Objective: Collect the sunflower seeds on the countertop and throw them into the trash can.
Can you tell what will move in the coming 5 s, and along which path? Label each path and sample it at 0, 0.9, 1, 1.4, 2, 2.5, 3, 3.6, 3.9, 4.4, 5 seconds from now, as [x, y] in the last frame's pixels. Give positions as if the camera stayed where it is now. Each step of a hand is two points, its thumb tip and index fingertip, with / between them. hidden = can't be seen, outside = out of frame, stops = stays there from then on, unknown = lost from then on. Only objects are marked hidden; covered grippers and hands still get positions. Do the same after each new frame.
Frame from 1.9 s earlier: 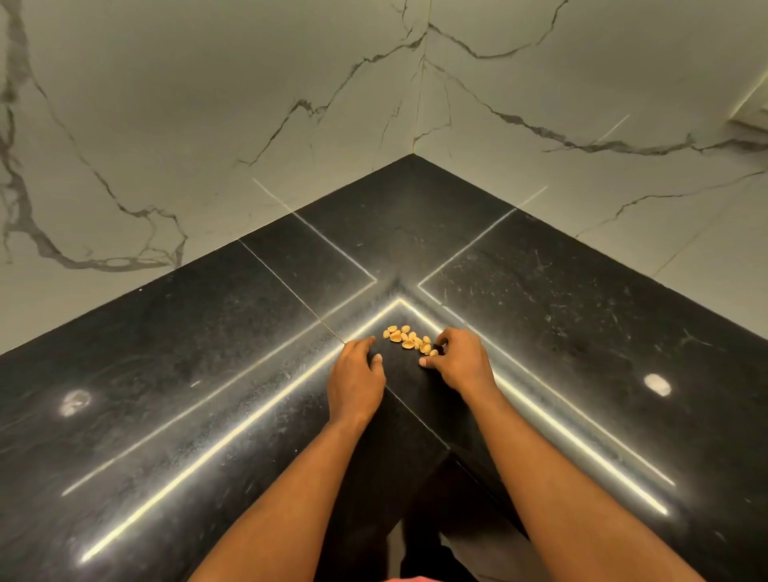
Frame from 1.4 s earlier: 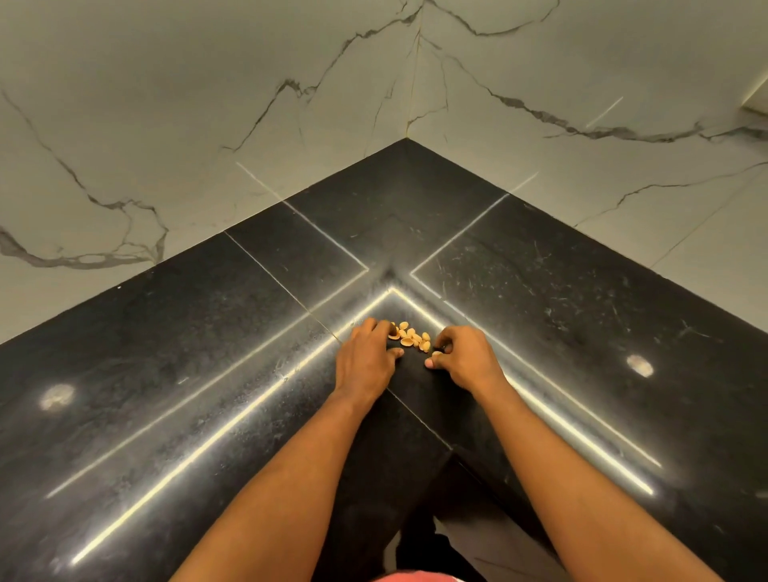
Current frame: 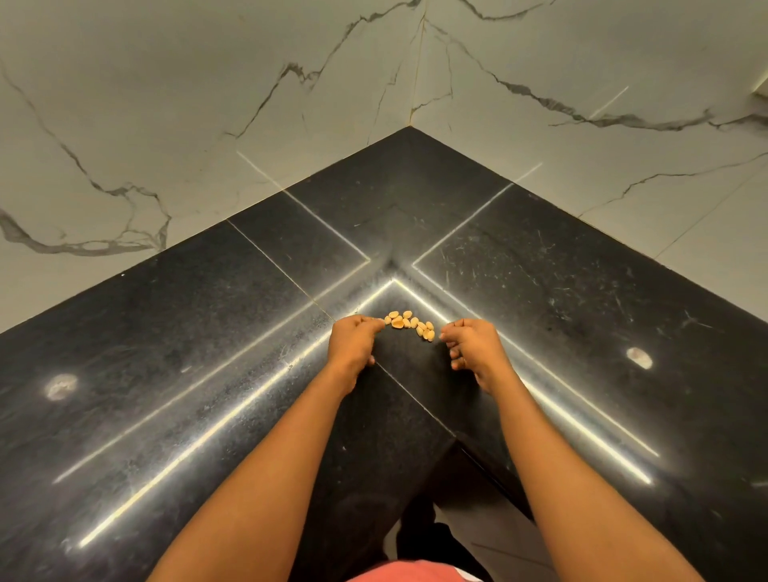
left hand: [379, 325]/[382, 330] [384, 323]/[390, 331] [381, 327]/[381, 335] [378, 322]/[398, 330] [419, 331]/[412, 327] [414, 329]/[412, 325] [420, 329]/[415, 326] [387, 328]/[381, 347] [383, 323]/[393, 331] [408, 318]/[405, 325] [406, 315]/[402, 322]
right hand: [443, 339]/[443, 338] [434, 328]/[433, 334] [434, 330]/[433, 335] [432, 339]/[432, 339] [419, 337]/[433, 340] [419, 333]/[429, 330] [449, 329]/[454, 331] [435, 316]/[436, 324] [422, 327]/[435, 318] [417, 330]/[428, 325] [430, 321]/[432, 329]

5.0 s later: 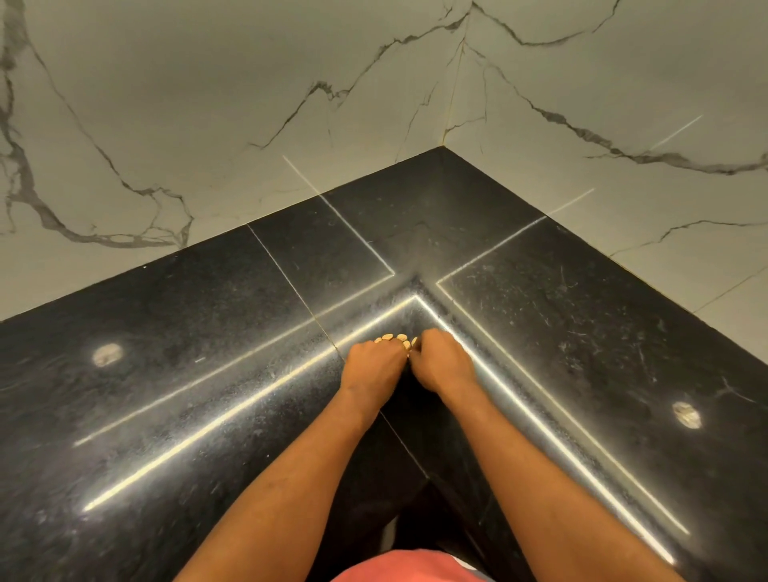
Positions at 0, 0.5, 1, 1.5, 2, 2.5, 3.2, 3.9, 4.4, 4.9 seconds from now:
left hand: [398, 341]/[395, 347] [379, 339]/[392, 359] [383, 341]/[374, 343] [381, 342]/[379, 345] [358, 351]/[364, 361] [375, 321]/[382, 338] [394, 330]/[387, 333] [367, 326]/[371, 346] [357, 321]/[361, 346] [364, 322]/[375, 339]
right hand: [423, 350]/[423, 359] [433, 332]/[426, 352] [404, 345]/[417, 333] [399, 352]/[411, 350] [421, 354]/[419, 355] [431, 334]/[433, 335] [413, 337]/[426, 341] [419, 348]/[430, 347] [423, 342]/[417, 347] [415, 327]/[422, 339]

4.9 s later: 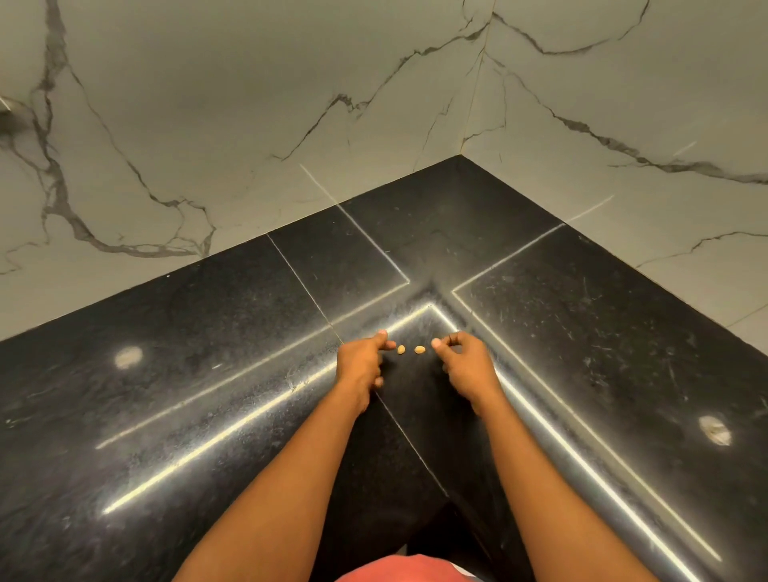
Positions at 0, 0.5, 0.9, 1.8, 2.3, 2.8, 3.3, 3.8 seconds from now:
pile of tan seeds: [412, 350] [413, 351] [405, 356] [382, 370] [327, 426] outside outside outside
left hand: [382, 333]/[393, 351] [401, 341]/[400, 341] [395, 351]/[397, 347] [331, 345]/[365, 331] [271, 405]/[313, 372] outside outside outside
right hand: [434, 339]/[441, 352] [411, 350]/[421, 345] [417, 351]/[430, 357] [403, 344]/[389, 332] [385, 377]/[328, 370] [295, 560]/outside outside outside

